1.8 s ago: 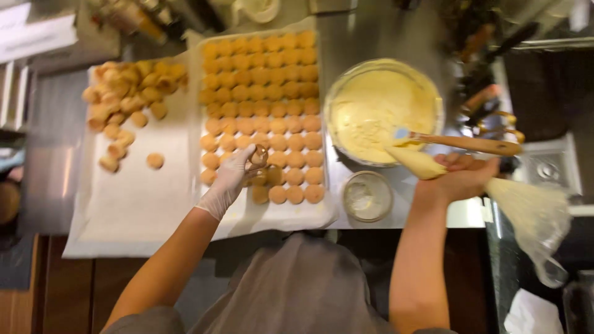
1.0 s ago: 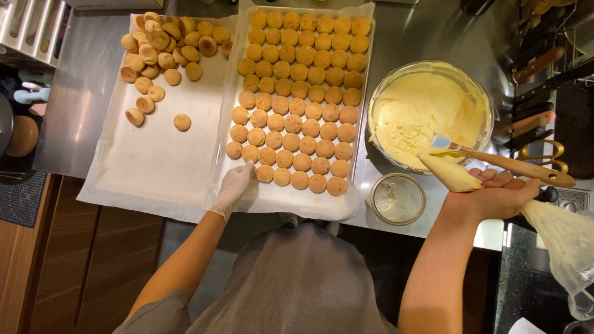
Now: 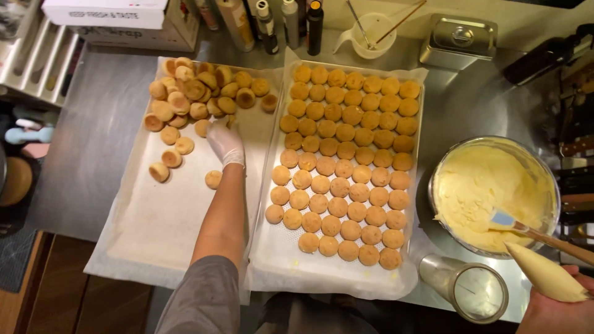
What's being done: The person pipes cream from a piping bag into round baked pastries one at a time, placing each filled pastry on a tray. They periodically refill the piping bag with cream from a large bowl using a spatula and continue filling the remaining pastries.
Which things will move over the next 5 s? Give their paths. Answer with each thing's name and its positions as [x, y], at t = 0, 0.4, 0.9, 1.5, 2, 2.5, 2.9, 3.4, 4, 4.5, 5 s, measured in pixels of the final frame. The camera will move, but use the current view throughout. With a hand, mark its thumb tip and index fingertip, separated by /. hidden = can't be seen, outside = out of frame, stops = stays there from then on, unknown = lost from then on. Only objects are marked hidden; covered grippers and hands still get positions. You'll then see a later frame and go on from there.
piping bag of cream: [571, 289] [585, 292] outside outside outside outside outside [589, 293] [591, 294] outside outside
round baked pastry: [227, 122] [309, 142] [496, 241] [497, 247] [504, 248] [507, 247] [509, 246] [507, 244] [522, 250] [508, 245] [516, 251]
left hand: [237, 123]/[226, 121] [310, 144]/[308, 138] [476, 245]/[483, 226] [486, 250]/[477, 226] [493, 251]/[478, 223] [493, 249]/[479, 222] [493, 247]/[479, 220] [492, 251]/[476, 216] [499, 251]/[484, 224] [484, 244]/[472, 218] [484, 248]/[473, 222]
right hand: outside outside/[582, 251] outside outside outside outside outside/[582, 279] outside/[578, 278] outside/[575, 276] outside/[590, 287] outside/[589, 270]

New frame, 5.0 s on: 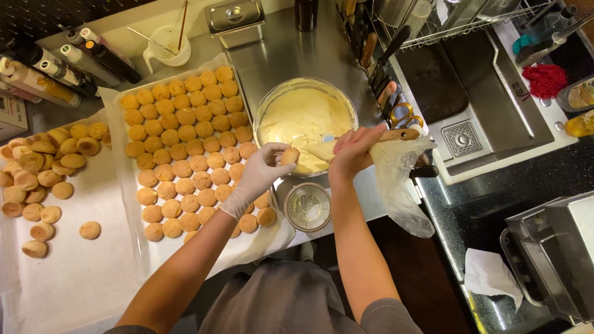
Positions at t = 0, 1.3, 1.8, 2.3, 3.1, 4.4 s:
piping bag of cream: [373, 151] [404, 168] [386, 154] [385, 129] [315, 79] [399, 142]
round baked pastry: [290, 157] [197, 221] [181, 244] [192, 242] stops
round baked pastry: [51, 214] [51, 214] [51, 214] [51, 214] [51, 214] [68, 206]
left hand: [292, 166]/[287, 150] [193, 217]/[198, 213] [175, 241]/[170, 249] [174, 228]/[174, 227] [329, 98]/[338, 73] [86, 201]/[70, 202]
right hand: [382, 127]/[360, 144] [419, 144]/[393, 161] [397, 132]/[379, 151] [374, 106]/[366, 116] [307, 115]/[298, 110] [394, 83]/[373, 87]

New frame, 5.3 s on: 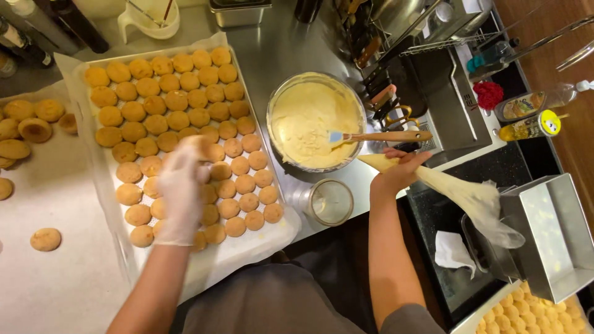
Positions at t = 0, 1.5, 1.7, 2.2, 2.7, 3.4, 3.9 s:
piping bag of cream: [425, 175] [400, 149] [399, 150] [395, 149] [391, 149] [390, 147] [388, 157]
round baked pastry: [195, 148] [331, 159] [329, 159] [326, 159] [327, 159] [330, 154] [325, 156]
left hand: [203, 159]/[202, 144] [309, 157]/[312, 146] [309, 158]/[311, 146] [308, 159]/[310, 147] [308, 159]/[310, 147] [311, 150]/[311, 145] [309, 160]/[299, 143]
right hand: [430, 155]/[400, 158] [381, 121]/[366, 150] [378, 122]/[363, 151] [372, 122]/[359, 151] [367, 122]/[359, 148] [374, 123]/[361, 148] [378, 133]/[367, 152]

